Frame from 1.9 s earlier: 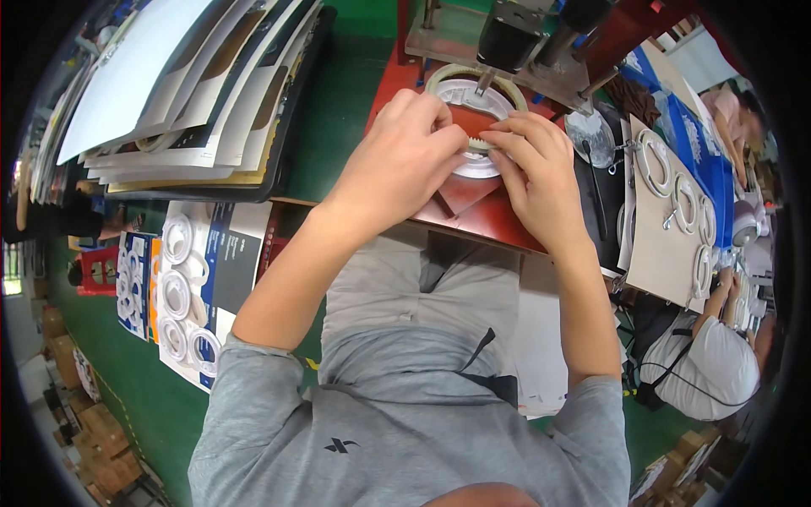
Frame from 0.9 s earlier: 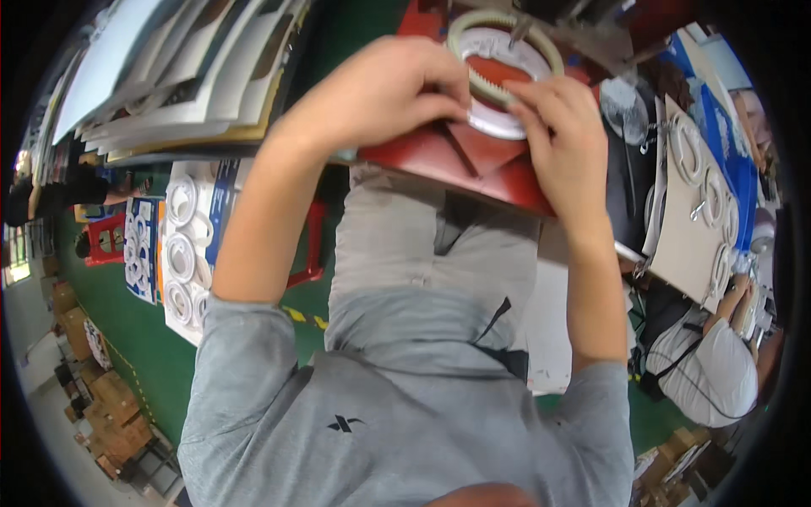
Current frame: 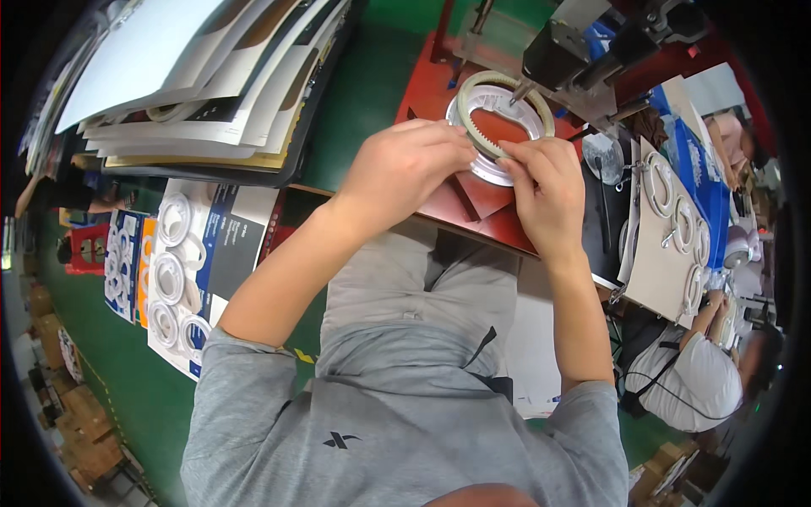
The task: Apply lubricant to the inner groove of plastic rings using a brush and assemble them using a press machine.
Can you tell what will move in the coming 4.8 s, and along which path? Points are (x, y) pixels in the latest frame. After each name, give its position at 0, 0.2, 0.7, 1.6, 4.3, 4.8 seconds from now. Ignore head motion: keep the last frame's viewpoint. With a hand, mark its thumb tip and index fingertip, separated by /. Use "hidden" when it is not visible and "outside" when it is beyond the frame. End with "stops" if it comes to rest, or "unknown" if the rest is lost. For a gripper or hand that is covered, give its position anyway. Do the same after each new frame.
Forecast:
cream toothed ring with strap: (504, 117) (504, 115) (506, 113) (500, 129) (499, 177) (558, 267)
white plastic ring housing: (497, 136) (497, 136) (497, 136) (497, 136) (506, 180) (562, 268)
left hand: (459, 163)/(470, 151) (459, 167)/(471, 156) (439, 166)/(472, 147) (451, 136)/(449, 128) (459, 172)/(459, 152) (511, 285)/(508, 239)

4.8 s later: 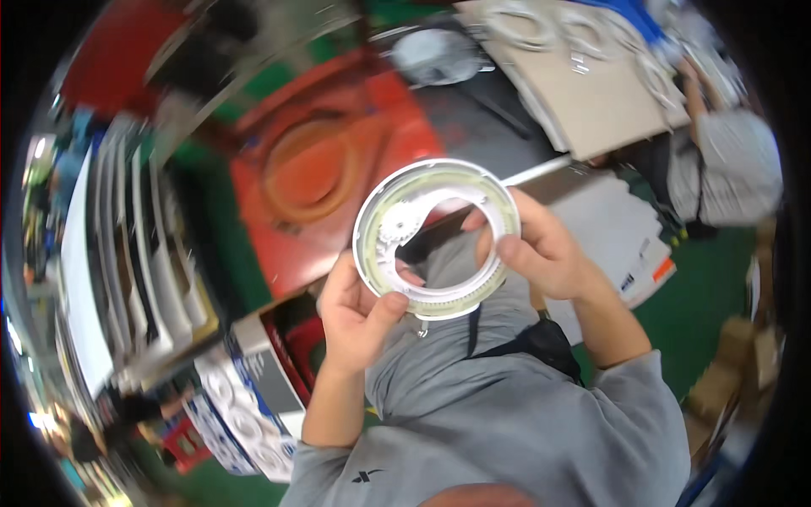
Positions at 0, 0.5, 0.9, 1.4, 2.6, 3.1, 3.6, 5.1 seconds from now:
cream toothed ring with strap: (436, 240) (644, 112) (629, 93) stops
white plastic ring housing: (436, 240) (642, 114) (629, 93) stops
white plastic ring housing: (221, 384) (221, 384) (221, 384) (221, 384) (238, 364) (235, 273) (302, 174) (312, 162)
left hand: (402, 295)/(389, 245) (513, 309)/(516, 297) (443, 293)/(443, 285) (446, 286)/(445, 283) (255, 363)/(239, 364) (261, 272)/(231, 246) (380, 184)/(373, 155) (67, 263)/(63, 266)
right hand: (500, 230)/(478, 220) (664, 118)/(645, 123) (654, 108)/(659, 118) (659, 120)/(657, 121) (408, 320)/(407, 314) (397, 344)/(395, 339) (391, 369)/(391, 363) (103, 259)/(116, 239)

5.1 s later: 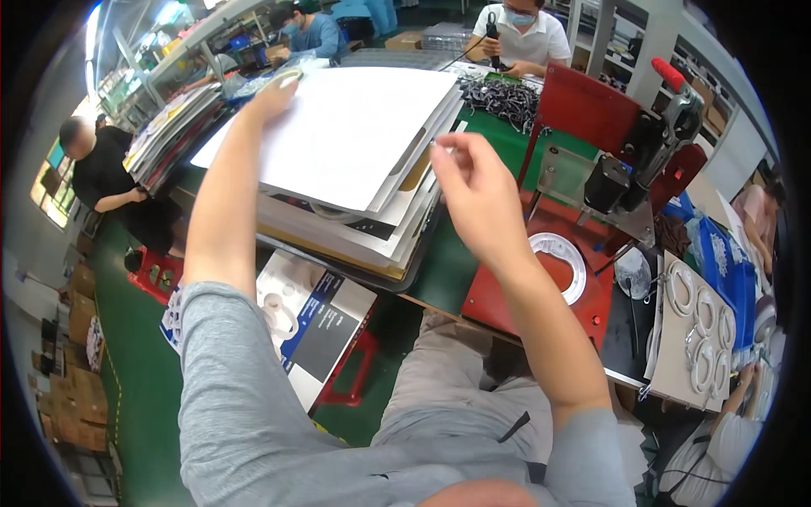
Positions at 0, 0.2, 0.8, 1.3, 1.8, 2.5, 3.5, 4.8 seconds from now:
cream toothed ring with strap: (281, 82) (278, 79) (295, 71) (288, 82) (268, 75) (158, 146) (512, 430) (605, 383)
large white cardboard sheet: (342, 131) (345, 130) (332, 127) (341, 118) (347, 115) (530, 436) (583, 455) (576, 440)
left hand: (299, 82)/(285, 76) (294, 80)/(282, 87) (292, 87)/(280, 96) (281, 67)/(280, 84) (252, 48)/(260, 50) (200, 47)/(210, 52) (535, 378)/(547, 363) (579, 393)/(578, 364)
right hand: (438, 153)/(441, 154) (411, 125)/(432, 134) (380, 122)/(388, 126) (393, 140)/(389, 125) (413, 148)/(404, 138) (650, 450)/(647, 436) (583, 488)/(597, 486) (656, 395)/(627, 422)

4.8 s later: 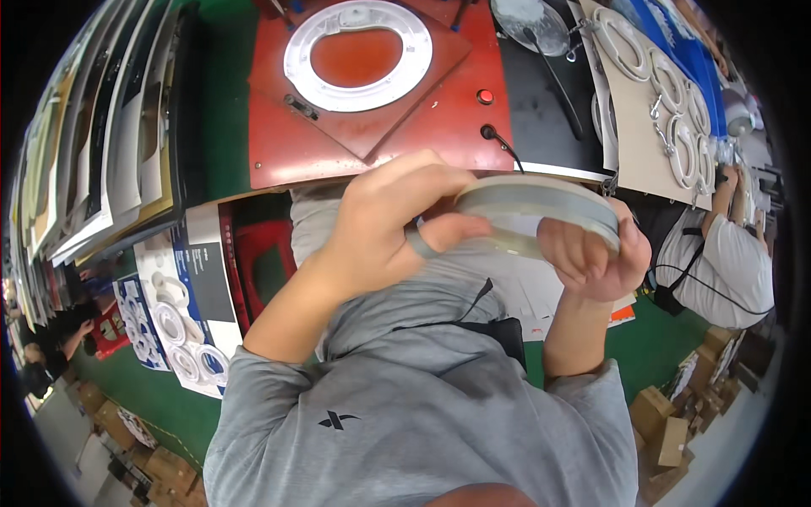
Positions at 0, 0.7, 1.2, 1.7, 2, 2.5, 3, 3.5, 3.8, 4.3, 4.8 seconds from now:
cream toothed ring with strap: (535, 218) (498, 242) (523, 283) (502, 271) (476, 242) (518, 266) (497, 236) (469, 243) (464, 233) (474, 218) (503, 209)
left hand: (485, 249)/(471, 189) (456, 235)/(447, 208) (429, 260)/(433, 238) (423, 268)/(448, 229) (367, 233)/(399, 205) (445, 294)/(451, 215) (429, 261)/(444, 220) (416, 245)/(433, 206) (398, 217)/(416, 178) (419, 234)/(432, 191) (418, 235)/(420, 196)
right hand: (643, 232)/(598, 273) (581, 224)/(569, 247) (635, 273)/(594, 274) (573, 282)/(552, 285) (526, 258)/(548, 270) (610, 289)/(583, 281) (575, 250)/(560, 272) (563, 234)/(532, 252) (559, 225)/(492, 246) (554, 217)/(537, 240) (592, 197)/(570, 221)

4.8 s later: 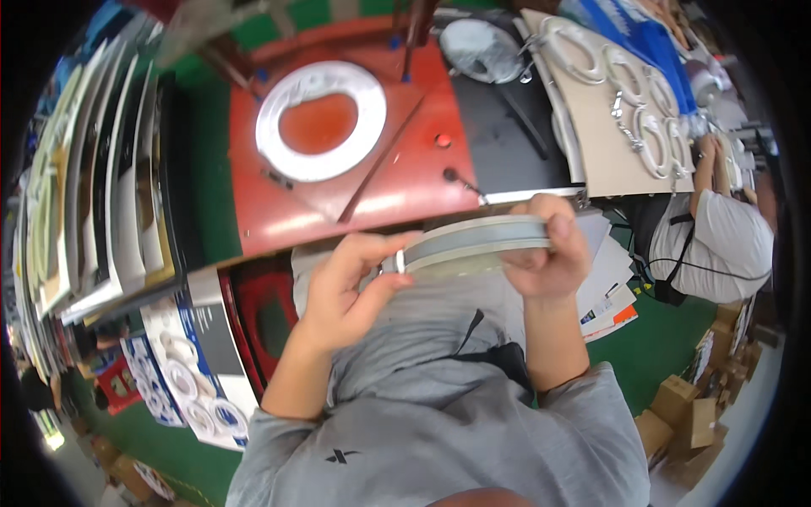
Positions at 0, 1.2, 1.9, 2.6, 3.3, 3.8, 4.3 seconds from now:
cream toothed ring with strap: (475, 247) (373, 230) (376, 280) (427, 308) (426, 316) (365, 274) (335, 190)
black lubricant brush: (517, 112) (510, 60) (561, 121) (461, 195) (537, 315) (528, 97) (515, 104)
left hand: (402, 281)/(399, 246) (329, 262)/(318, 229) (304, 256)/(275, 220) (326, 242)/(318, 218) (369, 316)/(386, 286) (273, 261)/(272, 232) (261, 188)/(261, 168)
right hand: (558, 221)/(542, 247) (525, 73)/(526, 76) (589, 145)/(563, 134) (549, 217)/(527, 184) (583, 304)/(568, 272) (543, 127)/(543, 111) (517, 131)/(517, 113)

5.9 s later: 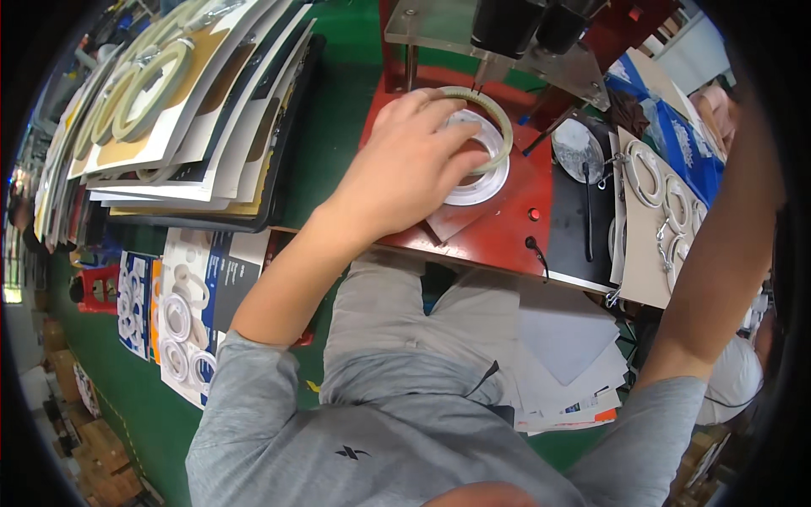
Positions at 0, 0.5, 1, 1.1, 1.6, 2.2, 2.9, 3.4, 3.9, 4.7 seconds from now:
cream toothed ring with strap: (461, 132) (436, 129) (432, 127) (464, 135) (461, 131) (461, 131) (459, 129) (454, 130) (455, 129) (460, 135)
red-handled press lever: hidden hidden hidden (695, 80) hidden hidden (703, 40) hidden hidden hidden
left hand: (458, 156)/(455, 129) (467, 170)/(461, 139) (488, 159)/(479, 134) (470, 161)/(464, 135) (331, 167)/(333, 148) (340, 167)/(345, 156) (436, 182)/(439, 172) (420, 180)/(422, 173) (419, 181)/(421, 171) (412, 207)/(425, 182)

